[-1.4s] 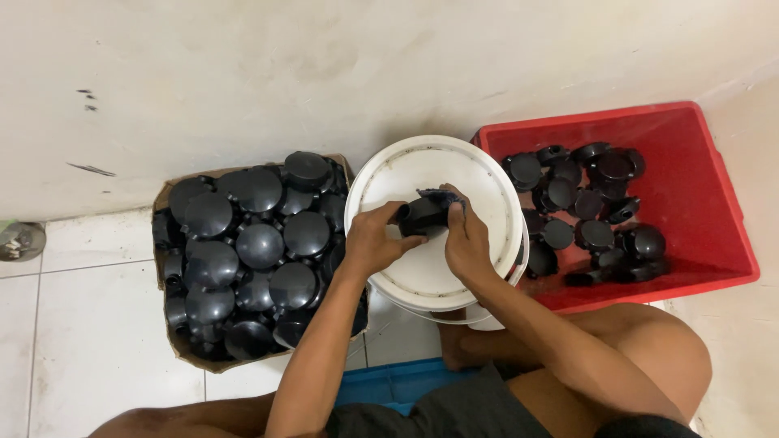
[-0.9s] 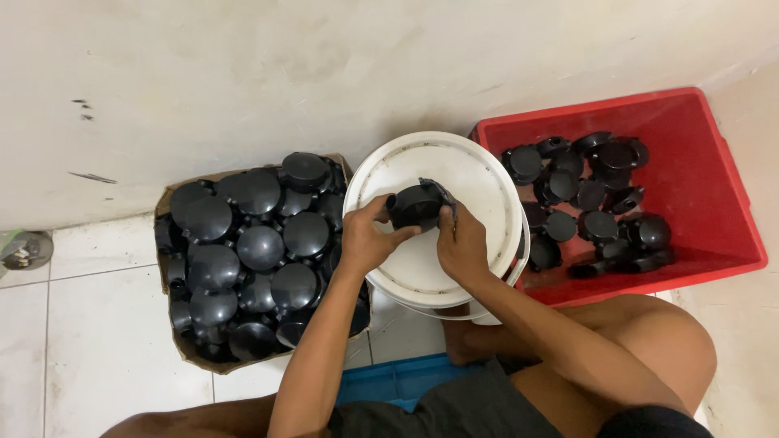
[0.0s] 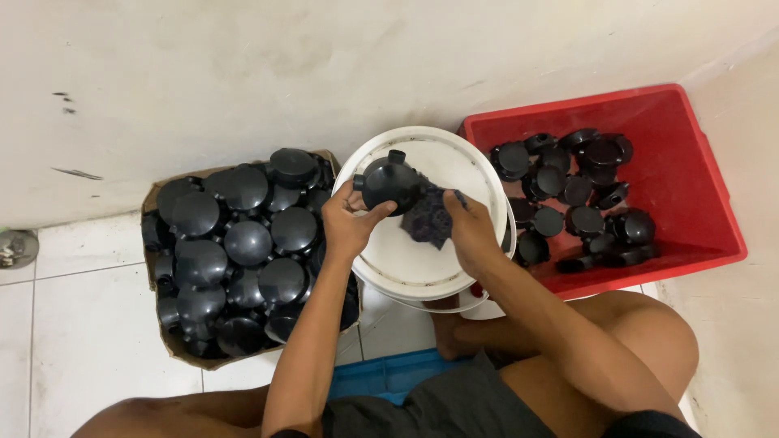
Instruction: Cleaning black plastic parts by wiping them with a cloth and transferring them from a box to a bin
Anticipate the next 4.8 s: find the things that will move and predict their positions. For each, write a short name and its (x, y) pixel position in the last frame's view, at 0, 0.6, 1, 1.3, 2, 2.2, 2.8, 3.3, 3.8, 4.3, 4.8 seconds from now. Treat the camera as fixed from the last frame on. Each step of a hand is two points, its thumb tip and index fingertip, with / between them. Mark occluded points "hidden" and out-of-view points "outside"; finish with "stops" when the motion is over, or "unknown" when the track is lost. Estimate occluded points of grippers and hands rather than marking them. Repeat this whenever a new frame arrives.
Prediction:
round black plastic part: (389, 184) (391, 201) (395, 202) (402, 206) (399, 214) (402, 209) (404, 215) (414, 214) (412, 218) (408, 222) (404, 223)
dark blue-gray cloth: (430, 215) (435, 209) (445, 210) (459, 182) (442, 216) (453, 201) (427, 214) (450, 216) (423, 198) (425, 206) (412, 206)
left hand: (392, 207)/(374, 184) (389, 215)/(385, 193) (396, 221)/(388, 189) (402, 228)/(392, 188) (396, 220)/(385, 183) (398, 225)/(385, 188) (409, 232)/(399, 191) (417, 244)/(399, 181) (417, 246)/(392, 178) (410, 246)/(388, 178) (410, 242)/(392, 185)
right hand: (443, 193)/(429, 204) (443, 228)/(429, 231) (446, 218)/(444, 210) (461, 182)/(469, 180) (435, 228)/(432, 216) (442, 217)/(446, 200) (432, 225)/(432, 208) (451, 201)/(453, 207) (443, 207)/(434, 186) (407, 251)/(414, 209) (400, 262)/(391, 222)

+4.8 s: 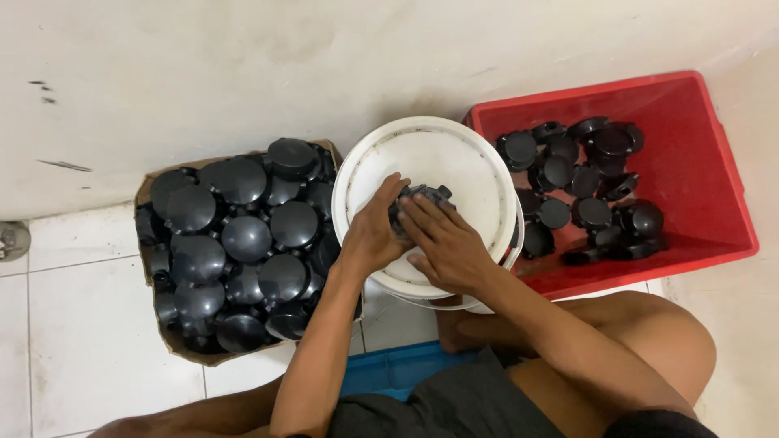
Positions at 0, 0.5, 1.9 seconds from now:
round black plastic part: (411, 214) (436, 228) (273, 193)
dark blue-gray cloth: (422, 198) (432, 190) (413, 263)
left hand: (417, 235)/(400, 174) (420, 246)/(425, 201) (255, 209)/(260, 195)
right hand: (406, 256)/(398, 214) (428, 185)/(423, 196) (290, 207)/(296, 164)

